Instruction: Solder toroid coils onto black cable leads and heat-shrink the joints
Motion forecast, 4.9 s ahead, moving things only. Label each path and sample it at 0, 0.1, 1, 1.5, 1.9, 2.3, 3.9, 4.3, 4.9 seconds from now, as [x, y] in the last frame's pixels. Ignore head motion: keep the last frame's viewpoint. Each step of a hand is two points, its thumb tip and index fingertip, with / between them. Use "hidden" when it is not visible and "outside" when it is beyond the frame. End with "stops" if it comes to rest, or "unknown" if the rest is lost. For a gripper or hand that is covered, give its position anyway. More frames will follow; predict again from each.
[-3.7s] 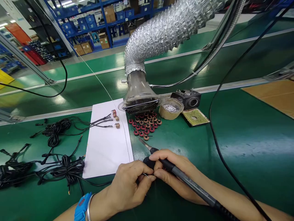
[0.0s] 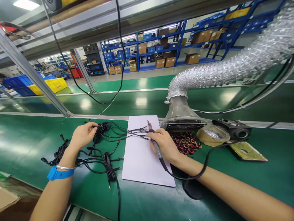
soldering iron: [156, 147] [169, 152] [259, 187] [255, 188] [254, 193] [228, 198] [239, 204] [238, 207] [232, 191]
red copper-wound toroid coil: hidden hidden hidden hidden [195, 187] [197, 186] [200, 182] stops
thin solder wire: [108, 107] [108, 107] [108, 107] [108, 107] [156, 99] [149, 114] [151, 122] [151, 124] [153, 127]
left hand: [97, 129]/[98, 127] [107, 130]/[107, 130] [146, 140]/[145, 136] [176, 152]/[170, 147] [195, 193]/[195, 187] [197, 194]/[190, 186] [188, 180]/[188, 188] [192, 184]/[190, 192] [203, 182]/[193, 185]
right hand: [154, 141]/[147, 137] [162, 144]/[155, 140] [230, 170]/[226, 164] [230, 170]/[228, 167] [227, 174]/[223, 171] [213, 190]/[206, 181] [215, 189]/[209, 185] [220, 194]/[210, 190] [210, 182]/[206, 172]

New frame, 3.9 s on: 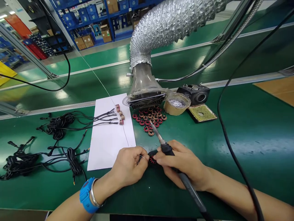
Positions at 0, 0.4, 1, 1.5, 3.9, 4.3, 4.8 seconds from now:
soldering iron: [180, 172] [179, 174] [178, 160] [183, 168] hidden [160, 188] [173, 175]
bundled black cable: [74, 162] [74, 162] [74, 162] [74, 162] [73, 185] [39, 187] [56, 198]
thin solder wire: [115, 106] [119, 107] [129, 108] [130, 108] [69, 110] [45, 105] [141, 107]
left hand: [146, 158]/[146, 164] [149, 161]/[148, 168] [157, 156]/[150, 161] [155, 162]/[151, 167] [65, 195]/[65, 187] [27, 193]/[38, 182] [150, 162]/[152, 165]
right hand: [166, 161]/[158, 162] [169, 165]/[160, 165] [163, 156]/[157, 150] [167, 161]/[162, 155] unknown

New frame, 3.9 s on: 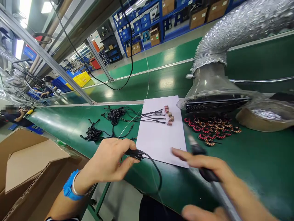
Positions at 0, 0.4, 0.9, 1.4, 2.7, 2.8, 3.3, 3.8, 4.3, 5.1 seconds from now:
soldering iron: hidden [234, 189] [254, 188] [267, 182] [285, 183] [283, 186] [268, 187] [272, 185] [269, 191] outside
bundled black cable: [132, 153] [117, 144] [126, 156] [135, 153] [139, 151] [139, 150] [139, 151] [137, 151] [138, 151] [132, 153]
thin solder wire: [146, 98] [122, 95] [211, 102] [179, 93] [168, 104] [167, 107] [168, 107] [168, 103] [164, 107] [161, 116]
left hand: [132, 155]/[132, 151] [108, 145]/[112, 143] [215, 164]/[214, 169] [212, 161]/[204, 172] [216, 158]/[212, 169] [218, 159]/[212, 164] [218, 158]/[206, 164] [214, 169]/[210, 176] [217, 167]/[211, 172] [197, 164]/[201, 168]

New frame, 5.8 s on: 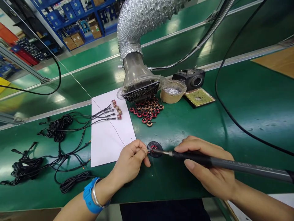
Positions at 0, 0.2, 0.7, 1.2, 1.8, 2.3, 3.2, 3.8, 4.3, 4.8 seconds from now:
soldering iron: [221, 163] [219, 164] [219, 170] [220, 166] [169, 162] [172, 160] [176, 161] [199, 165] [244, 174] [239, 175]
thin solder wire: [107, 117] [107, 118] [107, 118] [107, 118] [107, 117] [106, 122] [107, 121] [109, 119] [111, 120] [112, 121]
left hand: [144, 152]/[147, 155] [145, 150]/[148, 155] [145, 152]/[147, 155] [144, 153]/[148, 156] [150, 151]/[151, 161] [151, 150]/[150, 158] [152, 152]/[149, 156] [149, 150]/[149, 155] [150, 151]/[150, 156] [150, 151]/[151, 157]
right hand: [185, 158]/[178, 153] [186, 160]/[178, 154] [190, 165]/[179, 157] [193, 159]/[183, 149] [158, 154]/[148, 156] [158, 154]/[149, 152] [163, 154]/[153, 151] [175, 150]/[165, 142] [202, 165]/[192, 157] [197, 167]/[189, 159]

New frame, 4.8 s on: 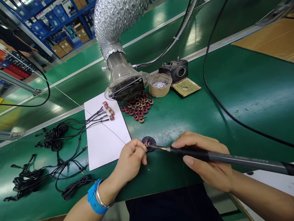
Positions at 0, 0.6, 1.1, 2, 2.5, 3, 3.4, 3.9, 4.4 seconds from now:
soldering iron: [220, 157] [218, 161] [222, 159] [165, 147] [169, 153] [168, 151] [165, 154] [215, 144] [213, 142]
left hand: [144, 147]/[145, 153] [145, 148]/[145, 153] [145, 148]/[145, 153] [146, 145]/[144, 153] [144, 145]/[145, 155] [147, 144]/[145, 151] [148, 143]/[146, 150] [147, 138]/[145, 145] [146, 139]/[145, 146]
right hand: [184, 156]/[176, 149] [185, 158]/[174, 152] [188, 156]/[178, 148] [149, 142]/[141, 143] [151, 144]/[144, 147] [150, 146]/[143, 142] [151, 149]/[141, 144] [180, 142]/[169, 132] [179, 142]/[172, 139]

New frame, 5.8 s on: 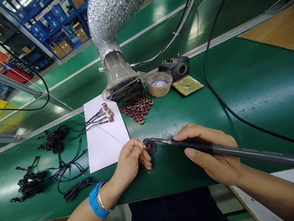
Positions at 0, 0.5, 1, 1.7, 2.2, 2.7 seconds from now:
soldering iron: [221, 150] [228, 141] [195, 115] [162, 142] [165, 137] [166, 136]
bundled black cable: [77, 188] [77, 190] [75, 190] hidden hidden [62, 197]
red copper-wound toroid coil: [147, 145] [147, 146] [146, 146] [150, 143] [151, 140] [149, 138]
thin solder wire: [103, 130] [103, 130] [103, 128] hidden hidden [99, 111]
left hand: [144, 142]/[144, 150] [143, 141]/[143, 149] [147, 154]/[144, 143] unknown
right hand: [185, 148]/[177, 142] [189, 136]/[180, 131] [175, 110]/[169, 104] [151, 148]/[149, 140] [156, 148]/[143, 133] [152, 141]/[144, 133]

